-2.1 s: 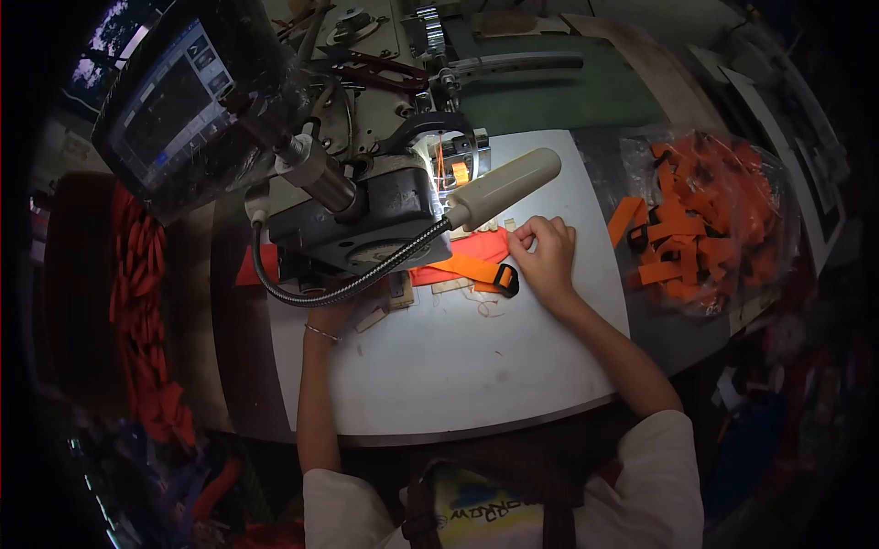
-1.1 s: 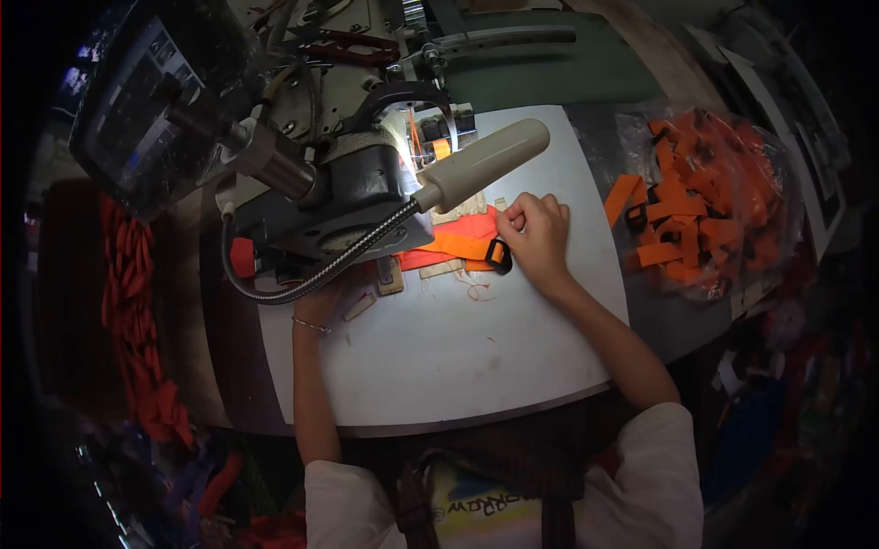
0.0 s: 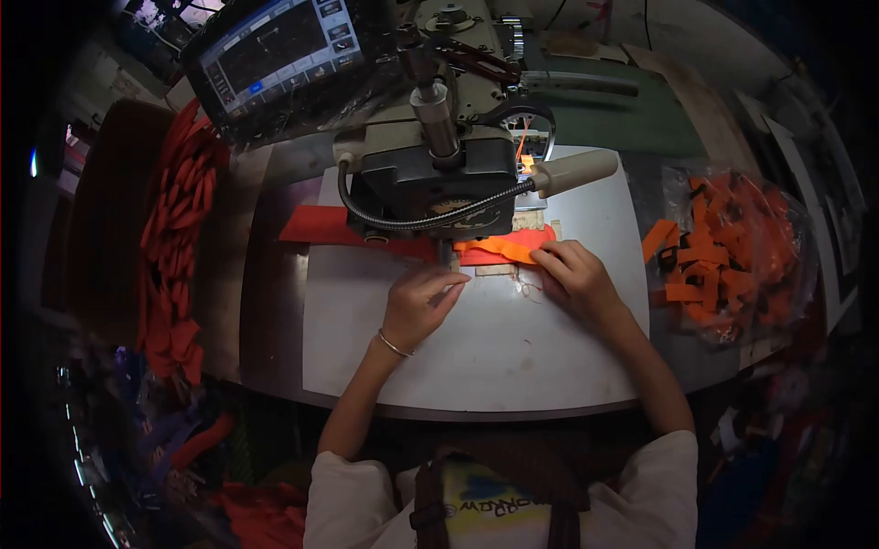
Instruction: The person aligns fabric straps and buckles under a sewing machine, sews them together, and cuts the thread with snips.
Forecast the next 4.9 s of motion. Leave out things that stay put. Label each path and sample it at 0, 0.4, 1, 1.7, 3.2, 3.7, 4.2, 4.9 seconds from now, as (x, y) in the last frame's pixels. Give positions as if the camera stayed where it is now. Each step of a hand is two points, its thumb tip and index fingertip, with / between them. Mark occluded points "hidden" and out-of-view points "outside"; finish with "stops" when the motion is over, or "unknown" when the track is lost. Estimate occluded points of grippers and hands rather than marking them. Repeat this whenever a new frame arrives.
orange webbing with black buckle: (508, 248) (504, 250) (505, 248) (473, 260) (477, 266) stops
thread snips: (481, 63) (481, 63) (481, 63) (481, 63) (481, 63) (481, 63) (467, 47) (594, 203)
left hand: (460, 289)/(466, 282) (472, 293)/(482, 277) (487, 303)/(510, 276) (446, 302)/(447, 289) (305, 234)/(300, 212) (309, 108)/(321, 59) (303, 111)/(316, 64) (303, 116)/(321, 62)
right hand: (545, 272)/(537, 256) (538, 273)/(532, 261) (534, 272)/(525, 263) (500, 274)/(495, 262) (533, 306)/(528, 298) (603, 163)/(592, 139) (489, 65)/(488, 47) (595, 218)/(582, 209)

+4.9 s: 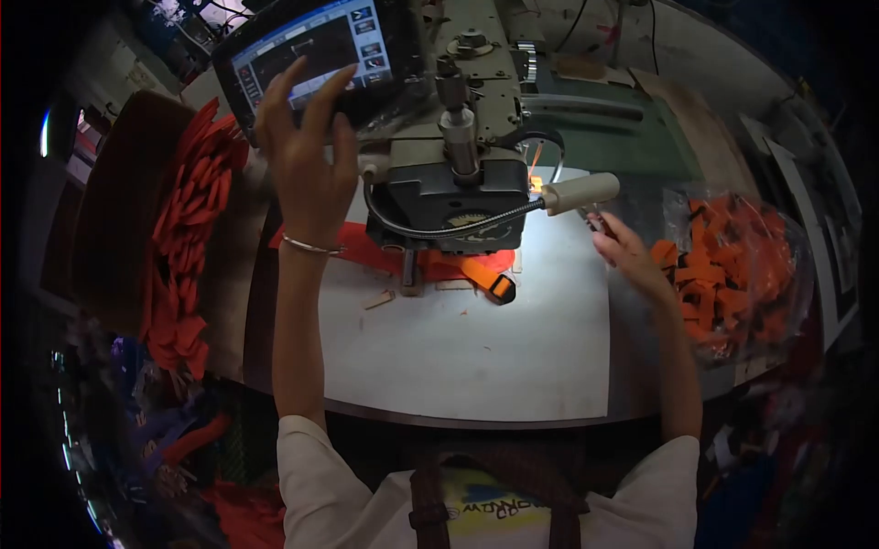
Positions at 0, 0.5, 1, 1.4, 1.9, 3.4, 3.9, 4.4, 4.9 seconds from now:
thread snips: (596, 222) (533, 269) (551, 270) (516, 257) (520, 259) (543, 285) (554, 280) stops
left hand: (334, 127)/(355, 78) (474, 296)/(482, 281) (499, 310)/(507, 299) (489, 310)/(493, 312) (453, 293)/(461, 297) (475, 320)/(477, 318) (463, 310)/(464, 309) (459, 310)/(460, 309) (452, 308)/(454, 305)
right hand: (597, 237)/(585, 229) (533, 276)/(551, 267) (549, 279)/(569, 268) (518, 263)/(534, 249) (519, 265)/(540, 256) (542, 289)/(561, 284) (497, 258)/(506, 257) (495, 258)/(499, 257) (518, 292)/(518, 291)

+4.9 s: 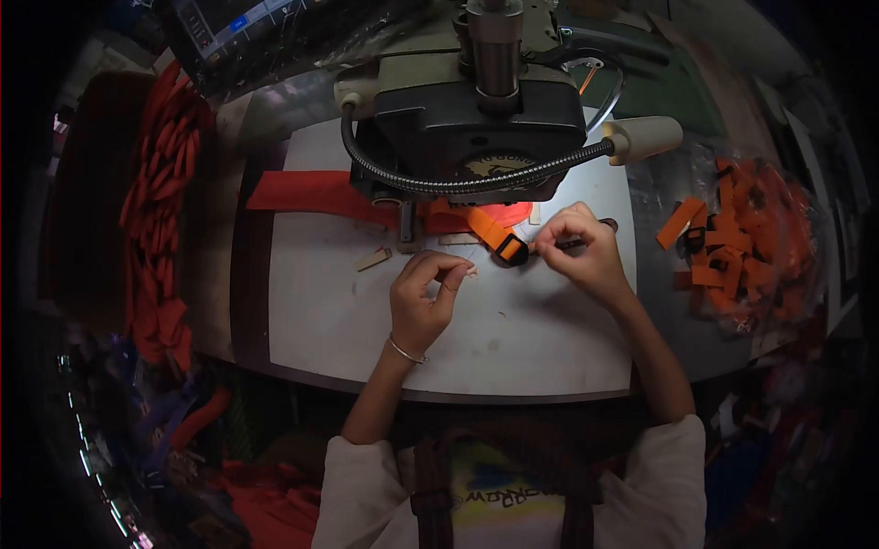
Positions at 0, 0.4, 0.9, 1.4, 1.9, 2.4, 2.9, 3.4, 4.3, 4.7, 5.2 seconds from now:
thread snips: (573, 239) (573, 239) (573, 239) (576, 257) (548, 317) (525, 337) (537, 318) (549, 300) stops
left hand: (463, 270)/(465, 266) (471, 280)/(477, 280) (485, 290)/(500, 300) (510, 321)/(512, 319) (515, 337)/(515, 337) (506, 333)/(510, 329) (502, 313)/(510, 308) (498, 301)/(504, 303) (478, 233)/(487, 224) stops
right hand: (541, 251)/(541, 250) (499, 367)/(482, 355) (518, 277)/(500, 268) (568, 261)/(569, 251) (556, 319)/(544, 346) (536, 334)/(534, 356) (524, 322)/(524, 325) (513, 282)/(510, 270) (516, 217)/(526, 229) (510, 212)/(521, 225) (509, 210)/(520, 220)

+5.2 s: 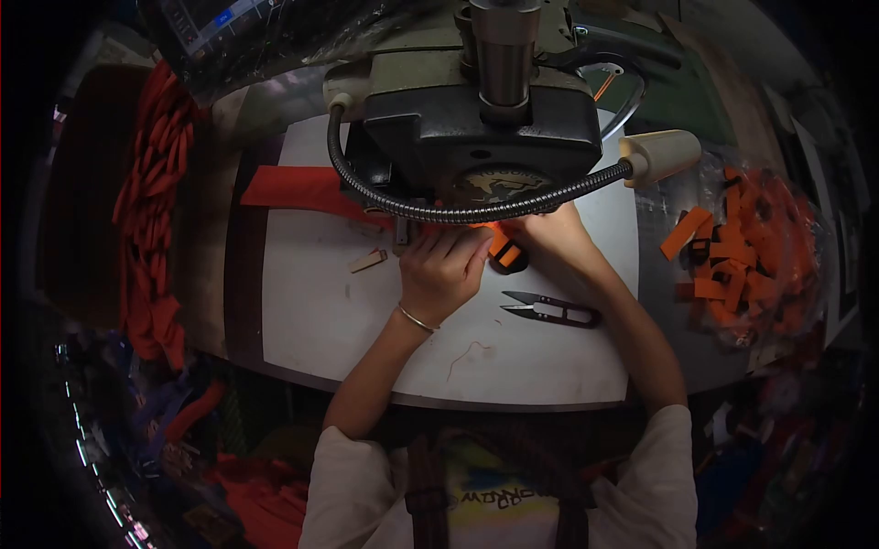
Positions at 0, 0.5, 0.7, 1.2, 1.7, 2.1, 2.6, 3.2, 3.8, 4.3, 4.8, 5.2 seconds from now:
left hand: (475, 240)/(481, 232) (476, 241)/(480, 233) (479, 240)/(483, 232) (478, 240)/(481, 233) (483, 254)/(483, 248) (507, 311)/(510, 302) (487, 242)/(490, 234) (470, 238)/(473, 232) (471, 240)/(478, 230) (473, 236)/(475, 230) (473, 232)/(475, 226) (476, 232)/(478, 221)
right hand: (509, 214)/(520, 225) (509, 212)/(514, 218) (508, 213)/(512, 220) (510, 209)/(517, 216) (556, 216)/(552, 206) (513, 292)/(509, 285) (528, 224)/(528, 224) (510, 215)/(518, 221) (513, 217)/(512, 218) (511, 215)/(518, 219) (522, 203)/(530, 200) (513, 202)/(512, 188)

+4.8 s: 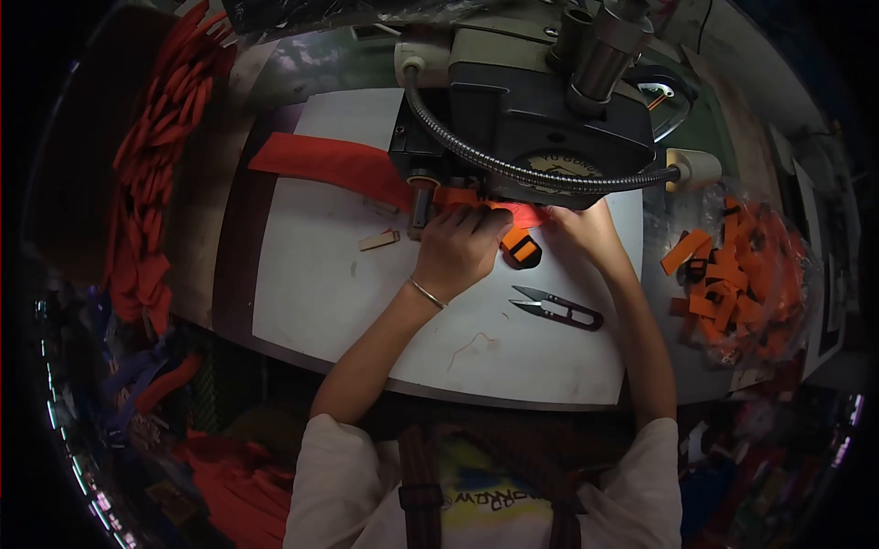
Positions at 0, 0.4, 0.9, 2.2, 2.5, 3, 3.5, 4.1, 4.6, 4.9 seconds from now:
thread snips: (556, 309) (556, 309) (556, 309) (556, 309) (556, 309) (558, 302) (527, 238) (565, 109) (586, 6) (586, 6)
left hand: (495, 223)/(499, 217) (497, 224)/(502, 213) (497, 238)/(502, 236) (422, 213)/(454, 176) (519, 245)/(535, 231) (489, 231)/(493, 224) (484, 226)/(489, 225) outside/(411, 515) unknown
right hand: (542, 202)/(549, 201) (533, 200)/(533, 188) (570, 234)/(570, 240) (565, 247)/(567, 249) (555, 247)/(561, 248) (557, 310)/(569, 296) (542, 249)/(551, 237) (739, 221)/(743, 205) (683, 33)/(670, 17) (558, 211)/(562, 212)

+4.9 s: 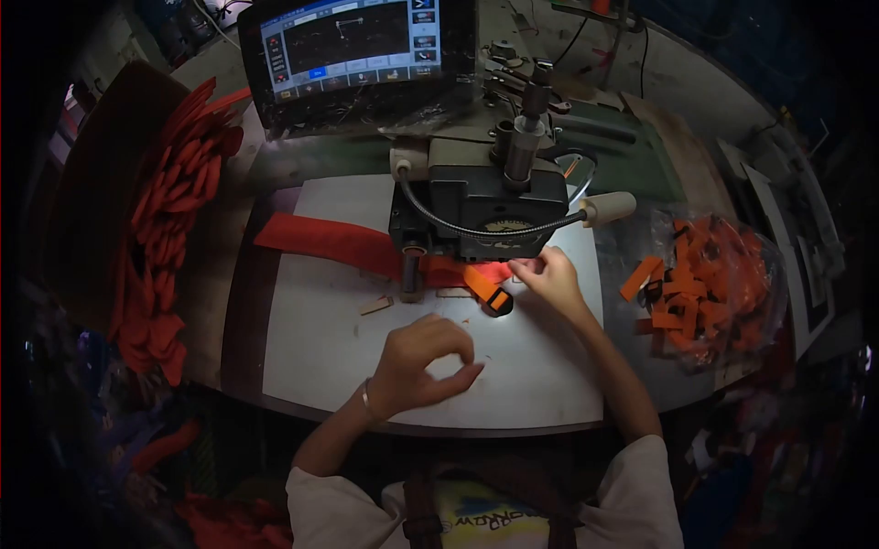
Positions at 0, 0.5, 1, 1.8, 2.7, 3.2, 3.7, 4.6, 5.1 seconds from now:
orange webbing with black buckle: (485, 287) (485, 285) (491, 278) (493, 270) (495, 269) (494, 268) (496, 268) (495, 271) hidden
left hand: (470, 370)/(460, 369) (490, 316)/(502, 294) (477, 304)/(479, 291) (477, 279)/(478, 272) (472, 277)/(484, 265) (479, 271)/(492, 262) (474, 272)/(487, 263) (478, 276)/(472, 259) (477, 272)/(474, 256)
right hand: (520, 264)/(524, 264) (516, 259)/(521, 254) (505, 298)/(510, 288) (515, 283)/(513, 261) (515, 270)/(514, 252) (517, 270)/(515, 251) (517, 273)/(517, 252) (512, 273)/(517, 269) (508, 279)/(507, 273)

